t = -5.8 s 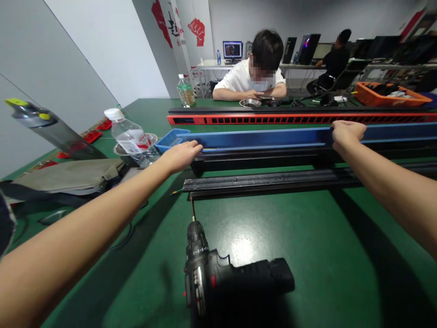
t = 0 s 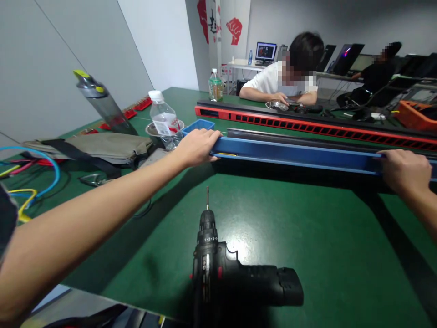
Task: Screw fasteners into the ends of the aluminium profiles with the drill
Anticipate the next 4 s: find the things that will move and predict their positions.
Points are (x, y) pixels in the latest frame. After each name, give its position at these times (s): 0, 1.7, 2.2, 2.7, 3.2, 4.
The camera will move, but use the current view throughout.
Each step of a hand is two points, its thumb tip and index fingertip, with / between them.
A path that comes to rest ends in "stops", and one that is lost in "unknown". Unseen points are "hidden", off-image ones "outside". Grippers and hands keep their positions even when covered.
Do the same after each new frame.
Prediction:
blue aluminium profile: (321, 157) (323, 189) (311, 184) (311, 184) (308, 183) (304, 182)
left hand: (218, 158)/(220, 140) (215, 185)/(216, 181) (210, 179)/(212, 175) stops

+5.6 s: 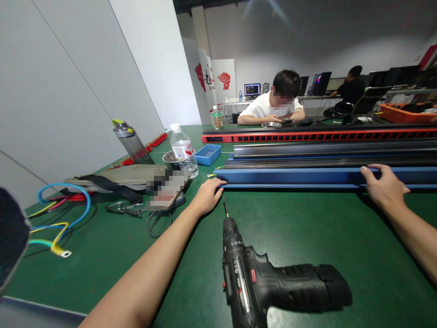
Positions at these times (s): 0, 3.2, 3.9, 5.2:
blue aluminium profile: (324, 179) (309, 180) (307, 182) (305, 183)
left hand: (223, 188)/(227, 184) (212, 188)/(214, 186) (213, 191)/(213, 190) (216, 188)/(218, 189)
right hand: (362, 168)/(365, 168) (350, 175)/(359, 174) (339, 180)/(342, 178) (336, 177)/(341, 179)

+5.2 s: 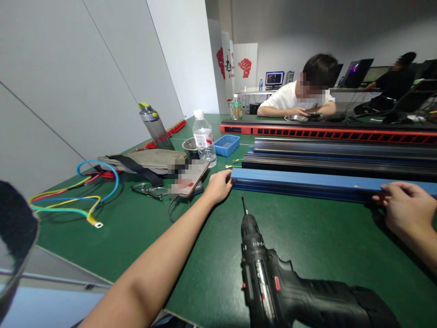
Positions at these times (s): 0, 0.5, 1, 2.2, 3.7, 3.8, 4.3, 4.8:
blue aluminium profile: (338, 187) (336, 186) (339, 186) (338, 188) (331, 190) (331, 189) (330, 190) (327, 190)
black cordless drill: (285, 288) (285, 288) (285, 288) (285, 288) (262, 249) (262, 248) (258, 252) (249, 259)
right hand: (379, 185)/(385, 187) (381, 183)/(388, 189) (367, 182)/(380, 180) (368, 189)/(375, 186) (278, 262)/(262, 229) (278, 263)/(262, 230) (276, 267)/(260, 231) (243, 320)/(224, 242)

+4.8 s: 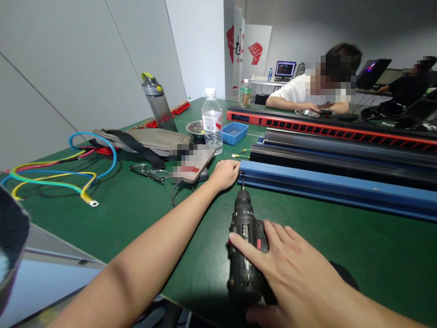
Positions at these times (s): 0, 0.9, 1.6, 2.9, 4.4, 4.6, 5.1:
blue aluminium profile: (341, 190) (342, 188) (343, 189) (341, 188) (346, 195) (353, 196) (356, 196)
black cordless drill: (257, 252) (249, 253) (247, 252) (247, 254) (251, 254) (250, 255) (248, 256)
right hand: (248, 313)/(233, 233) outside/(229, 230) outside/(227, 229) outside/(228, 230) outside/(229, 245) stops

